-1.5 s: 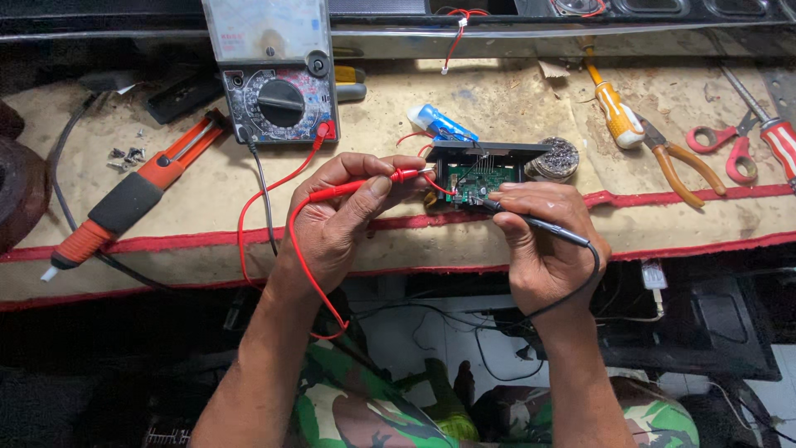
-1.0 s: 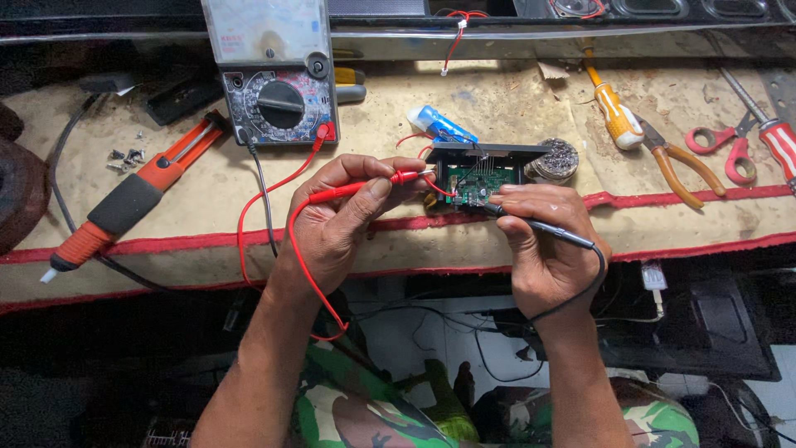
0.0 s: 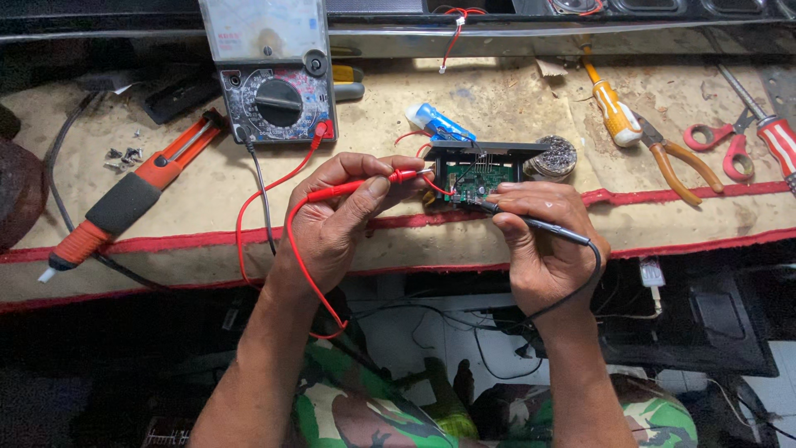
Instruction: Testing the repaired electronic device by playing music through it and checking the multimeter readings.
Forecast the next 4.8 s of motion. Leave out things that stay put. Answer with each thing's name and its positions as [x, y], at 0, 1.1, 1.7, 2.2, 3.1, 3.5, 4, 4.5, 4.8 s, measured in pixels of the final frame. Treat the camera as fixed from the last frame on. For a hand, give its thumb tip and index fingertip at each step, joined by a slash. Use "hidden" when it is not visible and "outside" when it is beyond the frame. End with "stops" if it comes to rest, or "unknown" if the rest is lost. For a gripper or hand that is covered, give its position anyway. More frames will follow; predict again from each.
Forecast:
black multimeter probe: [536, 223] [543, 193] [533, 190] [529, 191] [527, 189] [533, 185] [515, 183] [504, 185] [501, 185]
left hand: [383, 184]/[391, 179] [377, 183]/[383, 177] [373, 184]/[376, 175] [372, 184]/[374, 173] [380, 185]/[386, 180] stops
right hand: [503, 210]/[501, 209] [503, 184]/[512, 190] [495, 184]/[514, 191] [495, 185]/[515, 190] [487, 184]/[505, 192] [495, 179]/[503, 186] [476, 181]/[484, 189] [468, 182]/[476, 189] [463, 183]/[476, 191]

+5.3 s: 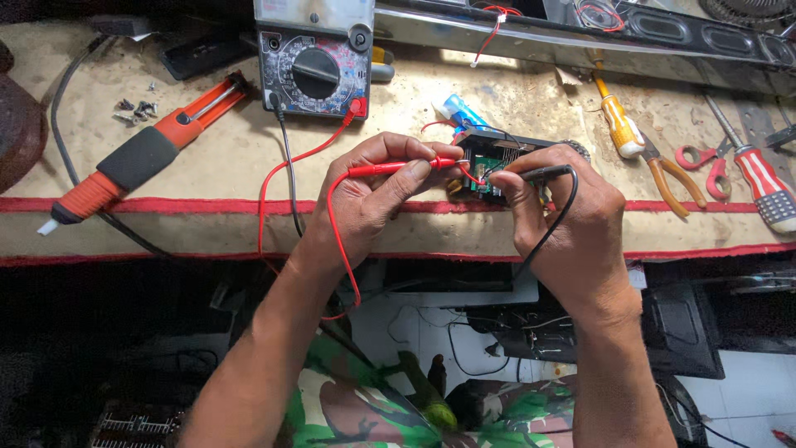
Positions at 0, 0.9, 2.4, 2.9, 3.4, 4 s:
black multimeter probe: [535, 174] [543, 172] [534, 178] [534, 178] [536, 179] [565, 279]
left hand: [425, 163]/[434, 162] [426, 165]/[435, 164] [426, 166]/[433, 164] [426, 165]/[434, 165] [426, 165]/[435, 167] [384, 135]/[437, 134]
right hand: [501, 169]/[512, 178] [507, 170]/[514, 180] [501, 174]/[512, 181] [501, 173]/[511, 183] [502, 174]/[514, 186] [539, 263]/[545, 252]

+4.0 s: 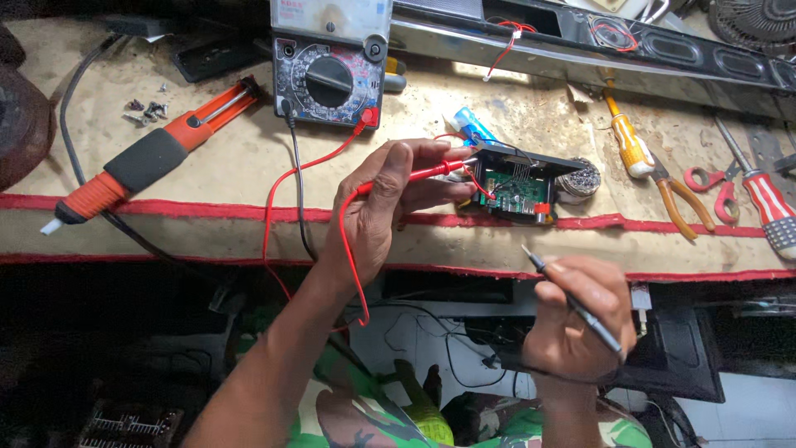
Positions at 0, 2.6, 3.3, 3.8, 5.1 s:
red multimeter probe: [413, 177] [490, 414] [504, 421] [559, 381] [626, 251]
black multimeter probe: [575, 302] [510, 401] [479, 439] [364, 286] [411, 185]
left hand: [399, 150]/[451, 151] [492, 436]/[519, 419] [470, 415]/[513, 402] [421, 275]/[439, 253] [459, 191]/[478, 159]
right hand: [549, 285]/[555, 274] [457, 414]/[454, 407] [466, 416]/[465, 402] [542, 389]/[572, 327] [609, 231]/[611, 216]

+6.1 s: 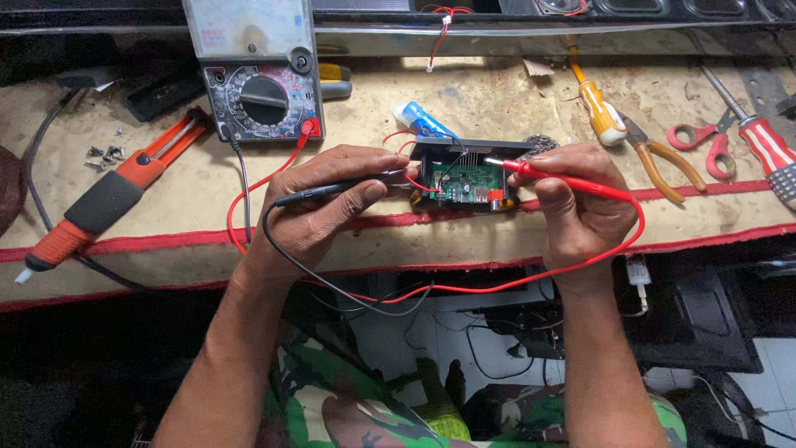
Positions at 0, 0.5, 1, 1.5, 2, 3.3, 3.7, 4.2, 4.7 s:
red multimeter probe: [566, 179] [555, 182] [557, 183] [549, 180] [542, 177] stops
right hand: [546, 182]/[541, 168] [537, 177]/[524, 174] [535, 176]/[523, 174] [525, 173]/[523, 174] [520, 170]/[520, 172] stops

